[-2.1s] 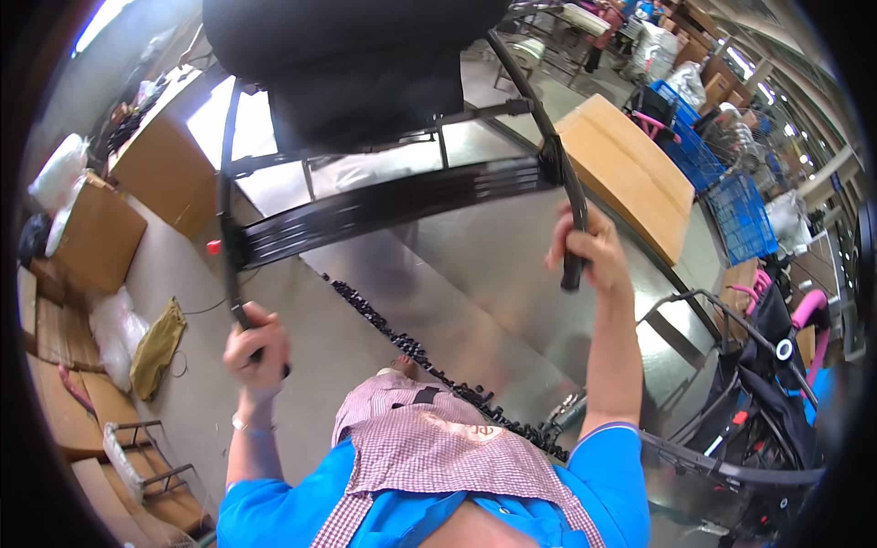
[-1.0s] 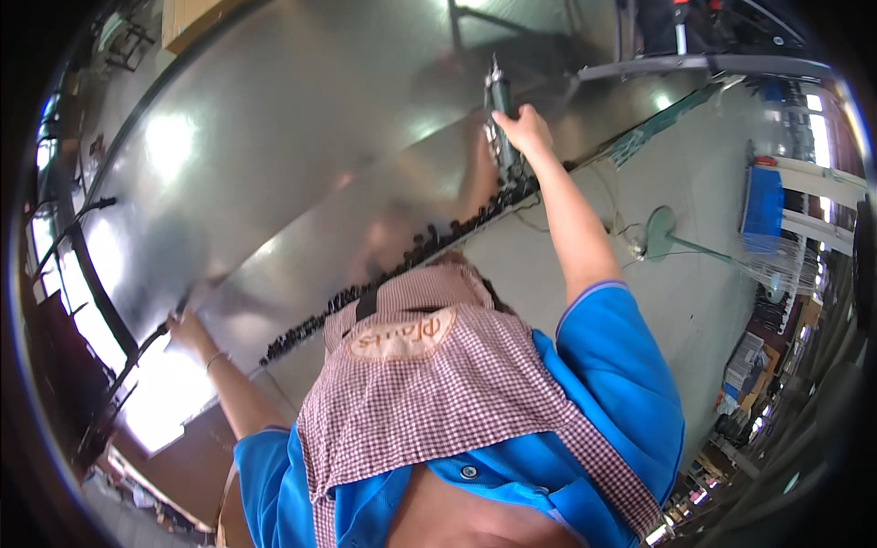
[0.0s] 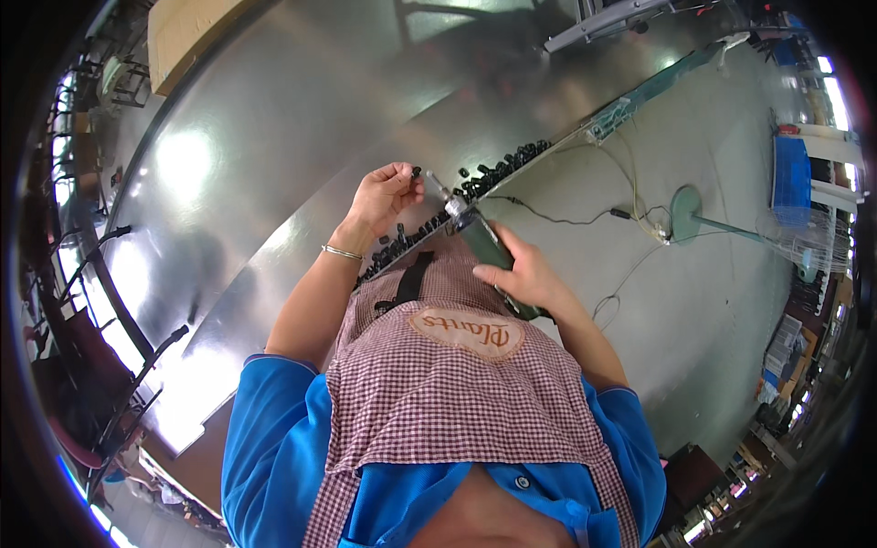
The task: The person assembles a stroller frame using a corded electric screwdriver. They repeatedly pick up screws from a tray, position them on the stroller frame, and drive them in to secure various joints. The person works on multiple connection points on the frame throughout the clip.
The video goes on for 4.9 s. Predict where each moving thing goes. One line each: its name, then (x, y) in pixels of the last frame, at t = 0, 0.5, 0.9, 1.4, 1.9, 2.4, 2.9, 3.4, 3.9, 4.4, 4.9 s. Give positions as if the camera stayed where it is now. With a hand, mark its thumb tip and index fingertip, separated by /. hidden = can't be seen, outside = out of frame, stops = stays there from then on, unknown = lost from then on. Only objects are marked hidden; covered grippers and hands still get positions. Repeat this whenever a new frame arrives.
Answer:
green corded electric screwdriver: (486, 249) (496, 239) (491, 242) (576, 244) (626, 201) (635, 76) (486, 167) (401, 242) (387, 243) (422, 214) (576, 183)
black stroller with pink bar: (610, 14) (610, 14) (610, 14) hidden hidden hidden hidden (82, 267) (77, 304) hidden hidden
screw with black plastic cap: (417, 173) (436, 154) (450, 139) (633, 158) (689, 118) (742, 35) (550, 20) (332, 122) (295, 146) (390, 94) (634, 96)
left hand: (408, 166)/(416, 175) (425, 150)/(433, 151) (450, 129)/(448, 136) outside outside (254, 168)/(207, 143) (493, 212)/(482, 179) (105, 404)/(105, 400) (114, 435)/(120, 450) (181, 217)/(164, 204) outside
right hand: (477, 272)/(489, 221) (490, 269)/(500, 215) (502, 259)/(486, 233) (596, 258)/(588, 243) (646, 204)/(646, 189) (685, 65)/(661, 53) (485, 194)/(474, 169) (375, 275)/(363, 250) (346, 272)/(346, 258) (403, 223)/(400, 216) (599, 174)/(589, 169)

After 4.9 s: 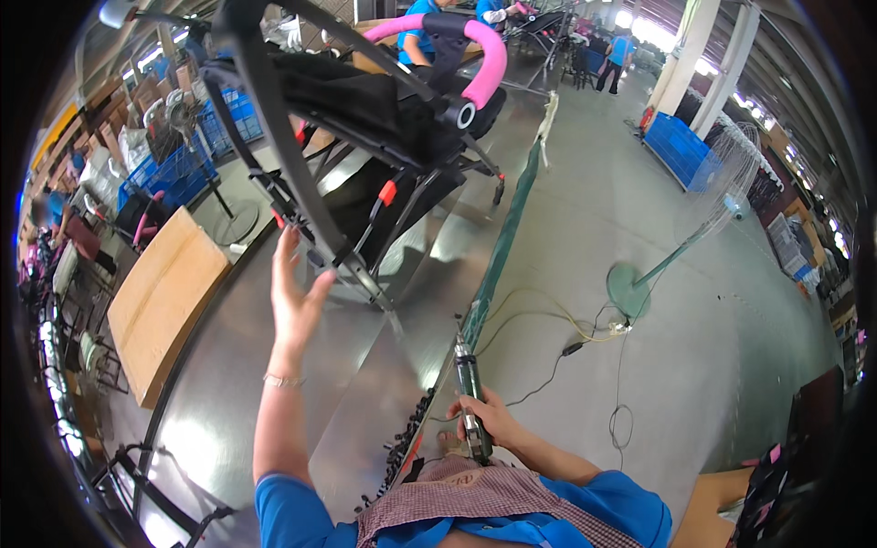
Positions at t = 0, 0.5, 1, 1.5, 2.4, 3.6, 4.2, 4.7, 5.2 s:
green corded electric screwdriver: (471, 400) (515, 382) (521, 387) (506, 419) (473, 479) (379, 521) (371, 528) (364, 536) (372, 541)
black stroller with pink bar: (370, 137) (313, 173) (262, 231) (208, 312) (193, 407) (173, 405) (183, 404) (170, 442) (173, 443)
screw with black plastic cap: (458, 316) (516, 298) (518, 308) (499, 336) (438, 405) (301, 479) (301, 483) (289, 489) (288, 486)
left hand: (328, 273)/(290, 226) (213, 254)/(206, 257) (315, 342)/(322, 334) (248, 407)/(255, 397) (103, 425)/(104, 413) (144, 435)/(141, 414) (153, 424)/(155, 420) (171, 458)/(159, 455) (159, 435)/(145, 445)
right hand: (464, 400)/(460, 397) (510, 372)/(508, 376) (515, 381)/(512, 383) (504, 404)/(494, 404) (465, 485)/(461, 474) (387, 537)/(378, 519) (377, 546)/(376, 529) outside/(364, 529) outside/(366, 529)

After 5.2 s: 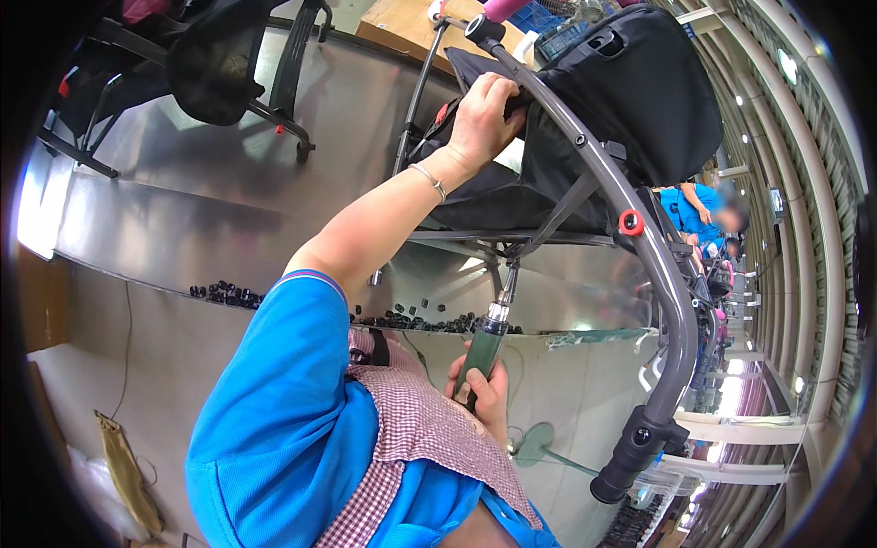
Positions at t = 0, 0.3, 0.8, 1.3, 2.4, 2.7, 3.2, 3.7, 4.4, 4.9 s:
green corded electric screwdriver: (480, 359) (478, 347) (488, 281) (496, 230) (510, 230) (501, 243) (429, 322) (413, 349) (435, 342) (441, 350)
black stroller with pink bar: (569, 158) (569, 155) (576, 156) (575, 156) (577, 159) (549, 184) (549, 184) (549, 184) (549, 184) (566, 180)
screw with black plastic cap: (511, 266) (503, 247) (509, 148) (520, 105) (530, 113) hidden hidden hidden hidden hidden
screw with black plastic cap: hidden hidden hidden hidden hidden hidden hidden (376, 245) (431, 234) (448, 245)
left hand: (517, 109)/(515, 91) (507, 95)/(505, 83) (512, 110)/(511, 94) (510, 115)/(515, 97) (516, 106)/(520, 104) (474, 170)/(481, 146) (329, 296)/(325, 292) (367, 238)/(372, 242) (420, 135)/(431, 116) (477, 140)/(477, 130)
right hand: (470, 371)/(469, 345) (472, 363)/(464, 333) (508, 307)/(467, 253) (518, 231)/(476, 199) (571, 217)/(485, 189) (502, 229)/(489, 208) (412, 340)/(418, 305) (388, 383)/(407, 312) (427, 370)/(420, 324) (431, 374)/(428, 334)

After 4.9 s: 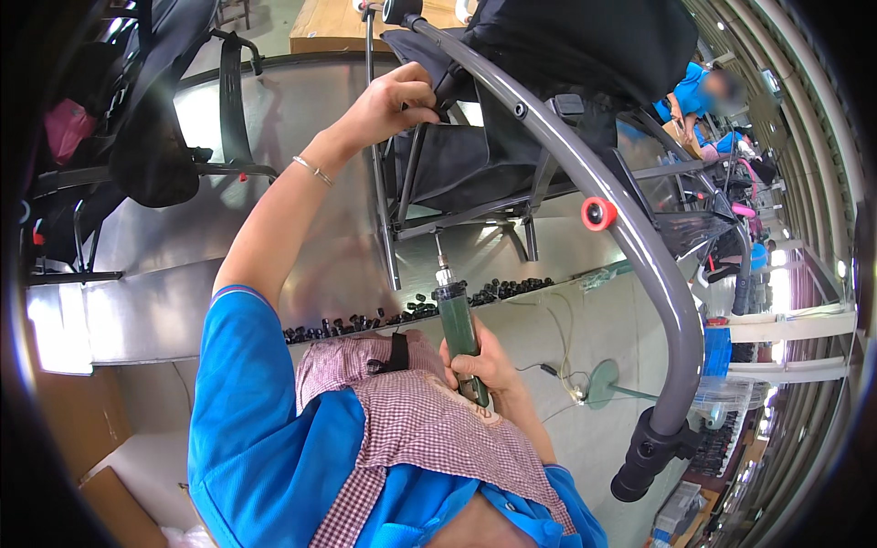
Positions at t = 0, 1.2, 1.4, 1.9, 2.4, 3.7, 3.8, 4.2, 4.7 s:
green corded electric screwdriver: (460, 336) (467, 255) (463, 235) (464, 226) (428, 228) (452, 352) (453, 350) (488, 347) (547, 333)
black stroller with pink bar: (534, 123) (546, 130) (543, 130) (547, 121) (523, 101) (417, 120) stops
screw with black plastic cap: (437, 229) (448, 131) (442, 117) (440, 110) hidden hidden hidden hidden hidden
screw with black plastic cap: hidden hidden hidden hidden hidden (386, 286) (393, 279) (473, 246) (535, 246)
left hand: (430, 113)/(426, 104) (445, 113)/(442, 93) (434, 118)/(438, 93) (434, 116)/(442, 99) (392, 89)/(397, 81) (386, 286)/(384, 281) (392, 281)/(389, 277) (469, 251)/(473, 244) (528, 244)/(535, 242)
right hand: (454, 365)/(446, 321) (461, 275)/(451, 246) (462, 243)/(447, 218) (468, 220)/(443, 199) (406, 171)/(401, 177) (440, 371)/(444, 330) (440, 372)/(444, 330) (475, 376)/(475, 329) (543, 355)/(531, 318)

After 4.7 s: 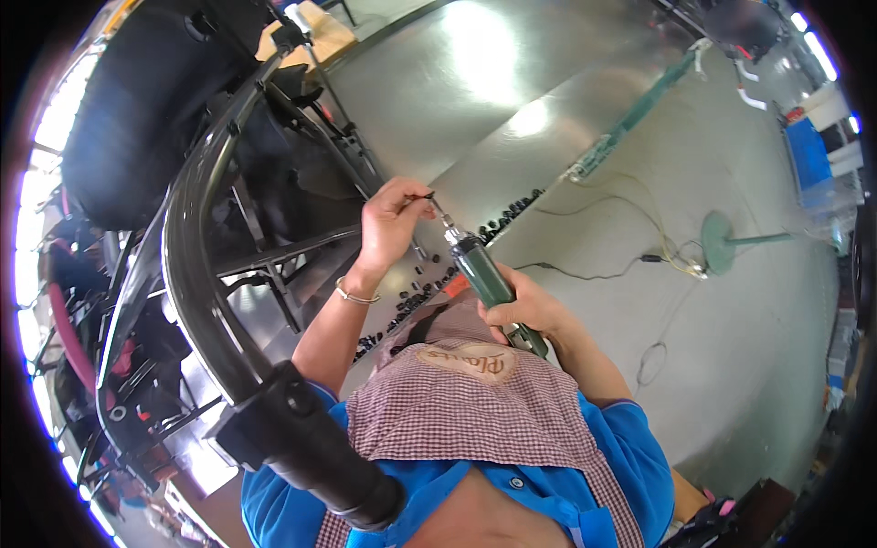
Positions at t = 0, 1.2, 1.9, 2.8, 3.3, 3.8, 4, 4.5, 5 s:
green corded electric screwdriver: (489, 285) (515, 250) (494, 257) (482, 259) (490, 247) (494, 248) (471, 241) (363, 165) (336, 164)
black stroller with pink bar: (233, 178) (214, 159) (211, 161) (209, 186) (223, 173) (243, 164) (240, 165) (241, 176) (244, 174)
screw with black plastic cap: (430, 196) (462, 171) (436, 182) (421, 183) (413, 167) (405, 149) (401, 142) (289, 102) (261, 101)
left hand: (423, 200)/(426, 193) (251, 109)/(247, 94) (288, 99)/(269, 107) (265, 116)/(261, 123) (294, 92)/(285, 96) (319, 83)/(309, 82) (310, 99)/(305, 96) (287, 104)/(284, 103) (291, 97)/(289, 98)
right hand: (481, 320)/(470, 274) (506, 284)/(501, 239) (486, 291)/(482, 245) (470, 289)/(468, 249) (486, 280)/(489, 249) (484, 282)/(493, 252) (451, 257)/(459, 237) (357, 213)/(363, 163) (314, 189)/(333, 160)

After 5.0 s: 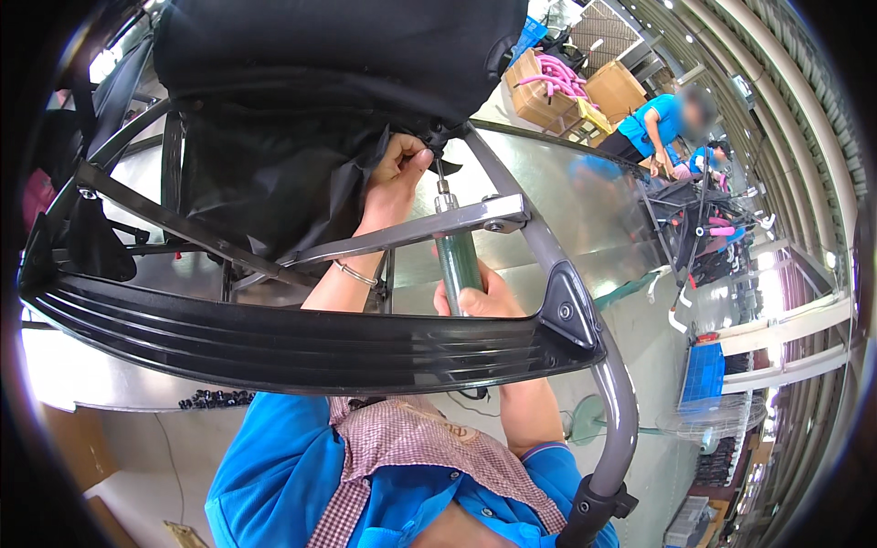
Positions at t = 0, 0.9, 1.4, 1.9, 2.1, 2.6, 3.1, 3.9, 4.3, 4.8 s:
green corded electric screwdriver: (460, 271) (496, 331) (497, 392) (487, 403) (485, 400) (485, 402) (482, 392) (474, 390) (478, 390) (481, 385)
black stroller with pink bar: (302, 158) (247, 119) (251, 135) (251, 135) (251, 135) (251, 135) (251, 135) (252, 132) (255, 137) (250, 153)
screw with black plastic cap: hidden hidden (431, 348) (447, 326) (459, 321) (464, 322) (477, 310) (460, 311) stops
left hand: (428, 155)/(425, 154) (389, 130)/(388, 119) (427, 349)/(430, 344) (446, 324)/(448, 327) (457, 315)/(462, 318) (464, 317)/(465, 320) (446, 246)/(438, 223) (387, 183)/(382, 177) (393, 174)/(385, 164) (407, 181)/(399, 179)
right hand: (459, 293)/(435, 250) (485, 353)/(475, 311) (491, 393)/(483, 376) (475, 425)/(478, 381) (473, 428)/(478, 375) (483, 429)/(468, 385) (465, 416)/(475, 367) (459, 415)/(462, 370) (464, 414)/(464, 370) (468, 408)/(470, 367)

